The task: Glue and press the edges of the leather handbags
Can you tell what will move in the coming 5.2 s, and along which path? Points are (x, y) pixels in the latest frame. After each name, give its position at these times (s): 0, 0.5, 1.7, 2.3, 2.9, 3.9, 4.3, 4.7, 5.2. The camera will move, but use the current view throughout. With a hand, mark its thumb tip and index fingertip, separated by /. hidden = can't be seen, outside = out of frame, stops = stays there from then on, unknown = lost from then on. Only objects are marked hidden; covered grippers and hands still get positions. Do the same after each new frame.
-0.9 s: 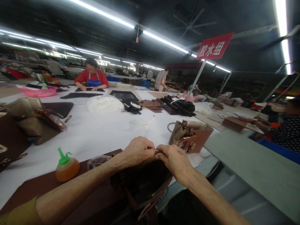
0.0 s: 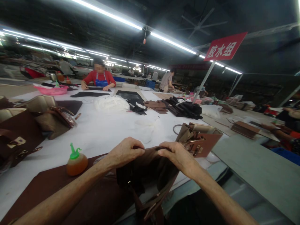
brown leather handbag: (147, 183) (148, 181) (148, 181) (148, 183) (147, 183) (146, 185) (145, 185) (156, 191) (167, 161)
left hand: (143, 152)/(144, 157) (142, 151)/(143, 156) (143, 148)/(143, 155) (145, 148)/(142, 155) (132, 159)/(135, 155) (130, 151)/(130, 159) (125, 154)/(129, 157) (137, 152)/(139, 154) (134, 159)/(131, 142)
right hand: (160, 151)/(160, 156) (156, 147)/(158, 154) (154, 149)/(153, 154) (148, 151)/(151, 157) (147, 157)/(151, 157) (133, 150)/(138, 157) (132, 152)/(140, 160) (140, 162)/(138, 162) (192, 145)/(188, 137)

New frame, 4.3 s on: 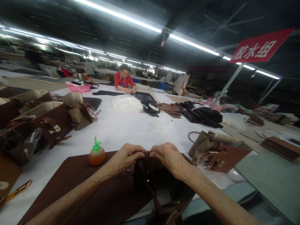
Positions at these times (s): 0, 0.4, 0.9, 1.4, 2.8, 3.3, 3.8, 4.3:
brown leather handbag: (163, 190) (176, 199) (186, 169) (160, 175) (153, 182) (152, 182) (153, 180) (149, 179)
left hand: (144, 155)/(147, 158) (157, 155)/(157, 157) (151, 161)/(147, 143) (139, 146)/(146, 144) (163, 150)/(161, 154) (163, 150)/(160, 155) (163, 147)/(161, 153) (161, 145)/(160, 150)
right hand: (151, 153)/(157, 163) (159, 166)/(156, 165) (219, 157)/(212, 147) (174, 174)/(171, 172) (183, 162)/(180, 155) (181, 160)/(181, 169) (181, 156)/(185, 167) (179, 156)/(175, 153)

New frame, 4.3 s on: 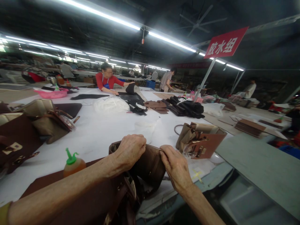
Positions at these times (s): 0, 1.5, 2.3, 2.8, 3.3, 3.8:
brown leather handbag: (130, 184) (125, 193) (126, 193) (126, 195) (128, 193) (132, 189)
left hand: (142, 145)/(141, 150) (133, 160)/(135, 152) (137, 152)/(136, 154) (137, 153)/(135, 157) (138, 153)/(138, 156) (133, 156)/(133, 155)
right hand: (161, 153)/(157, 151) (161, 154)/(163, 160) (152, 155)/(152, 148) (153, 152)/(153, 154) (145, 151)/(144, 155) (149, 149)/(151, 154)

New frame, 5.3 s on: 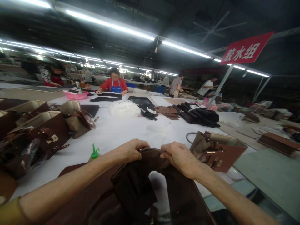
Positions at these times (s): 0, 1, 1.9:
brown leather handbag: (150, 187) (170, 196) (166, 189)
left hand: (138, 160)/(150, 156) (169, 159)/(168, 163) (159, 159)/(156, 161)
right hand: (162, 153)/(168, 160) (181, 162)/(189, 174) (168, 154)/(171, 164)

